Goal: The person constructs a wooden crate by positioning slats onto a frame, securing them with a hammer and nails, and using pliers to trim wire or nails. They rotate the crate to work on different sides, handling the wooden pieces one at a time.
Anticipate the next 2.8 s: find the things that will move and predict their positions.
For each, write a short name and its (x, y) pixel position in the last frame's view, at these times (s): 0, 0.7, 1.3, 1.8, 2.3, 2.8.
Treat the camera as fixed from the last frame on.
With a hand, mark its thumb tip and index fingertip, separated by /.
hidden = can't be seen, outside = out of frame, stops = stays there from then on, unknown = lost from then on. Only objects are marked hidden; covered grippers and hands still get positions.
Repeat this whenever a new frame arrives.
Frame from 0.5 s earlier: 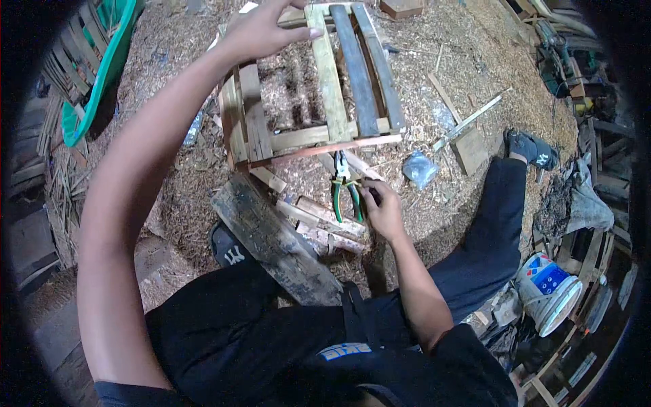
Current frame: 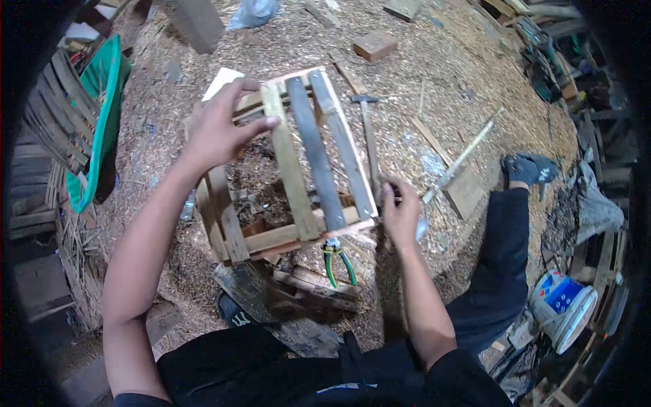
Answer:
slatted wooden crate: (285, 165) (272, 167) stops
wooden-handled hammer: (370, 144) (349, 128) (303, 98) (291, 114) (291, 109) (300, 79)
left hand: (271, 120)/(255, 90) (273, 122)/(252, 88) (279, 131)/(253, 87) stops
right hand: (388, 187)/(389, 178) (369, 170)/(373, 164) (366, 158)/(349, 106) (356, 168)/(336, 123) (358, 174)/(333, 124) (359, 164)/(338, 107)

